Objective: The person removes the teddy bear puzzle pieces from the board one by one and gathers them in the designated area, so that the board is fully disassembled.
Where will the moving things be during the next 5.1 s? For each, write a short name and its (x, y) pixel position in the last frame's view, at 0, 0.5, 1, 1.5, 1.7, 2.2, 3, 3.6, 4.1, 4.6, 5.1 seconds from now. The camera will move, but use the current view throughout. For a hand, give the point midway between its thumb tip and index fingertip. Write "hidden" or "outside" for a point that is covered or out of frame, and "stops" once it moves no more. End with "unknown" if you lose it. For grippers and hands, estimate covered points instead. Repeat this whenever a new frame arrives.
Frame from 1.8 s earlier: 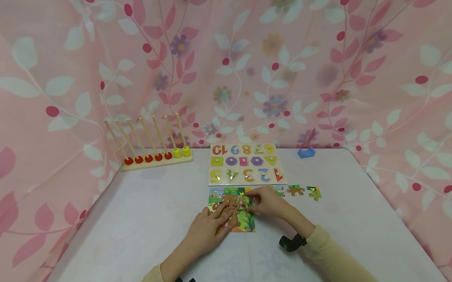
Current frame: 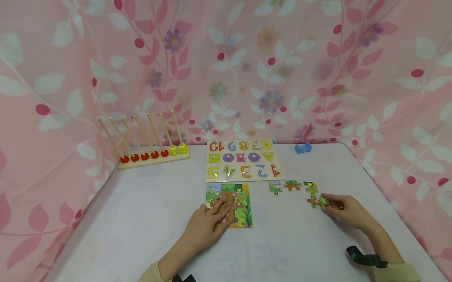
right hand: (321, 204) (321, 204) (323, 203) (321, 192) (305, 185) (249, 184) (227, 203) (229, 203) (229, 201) stops

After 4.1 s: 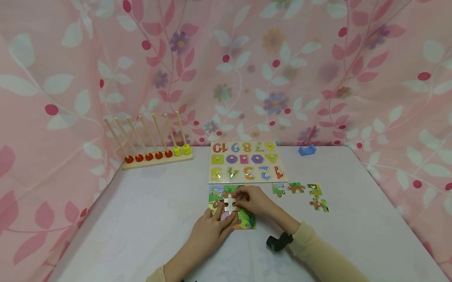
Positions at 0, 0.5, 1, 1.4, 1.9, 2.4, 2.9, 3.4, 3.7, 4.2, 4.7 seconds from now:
brown jigsaw piece with bear face: (230, 203) (230, 203) (230, 202) (235, 201) (260, 194) (280, 195) (295, 196) (302, 205) stops
left hand: (234, 221) (234, 222) (234, 222) (234, 222) (234, 222) (234, 222) (234, 221) (234, 221) (234, 221) (235, 220) (222, 214)
right hand: (232, 202) (232, 202) (233, 200) (237, 196) (264, 192) (283, 191) (299, 192) (304, 200) stops

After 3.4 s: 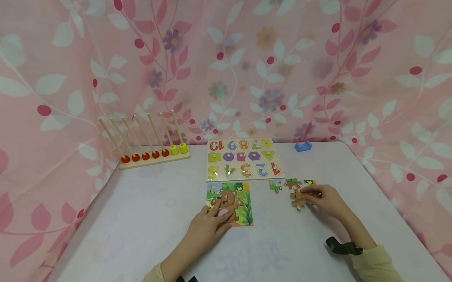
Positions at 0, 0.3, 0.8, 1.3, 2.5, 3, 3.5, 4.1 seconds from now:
left hand: (232, 218) (231, 219) (232, 217) (220, 212) (213, 213) stops
right hand: (300, 196) (300, 197) (301, 198) (301, 198) (237, 195) (219, 202) stops

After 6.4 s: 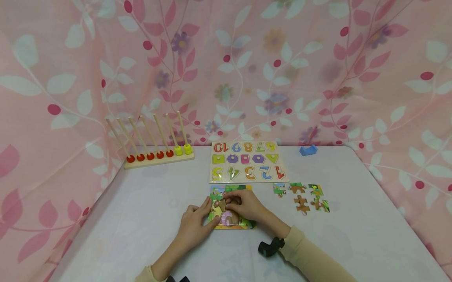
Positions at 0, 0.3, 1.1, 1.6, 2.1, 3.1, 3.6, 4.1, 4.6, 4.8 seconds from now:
green and brown jigsaw edge piece with bear arm: (220, 204) (220, 204) (262, 192) (281, 204) (283, 204) stops
right hand: (223, 204) (222, 202) (265, 193) (286, 203) (287, 203) (250, 206) (243, 210) (243, 216) stops

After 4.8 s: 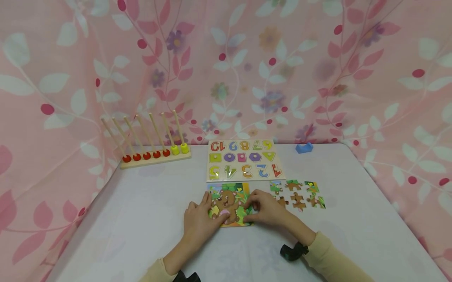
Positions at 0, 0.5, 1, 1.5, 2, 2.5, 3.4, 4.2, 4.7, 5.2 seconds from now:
green leafy jigsaw corner piece: (244, 215) (244, 214) (244, 212) (266, 206) (319, 211) (326, 220) stops
right hand: (242, 217) (243, 218) (243, 215) (268, 211) (321, 215) (329, 223) (330, 221) (262, 198) (232, 207) (230, 217)

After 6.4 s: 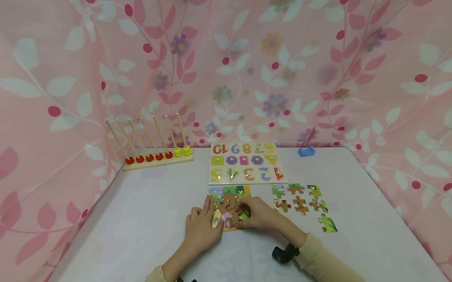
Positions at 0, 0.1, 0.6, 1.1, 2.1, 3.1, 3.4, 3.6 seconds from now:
jigsaw piece with pink bear belly and foot: (231, 221) (231, 221) (231, 220) (231, 219) (248, 210) (306, 220) stops
right hand: (234, 221) (233, 221) (232, 222) (233, 221) (253, 212) (311, 223) stops

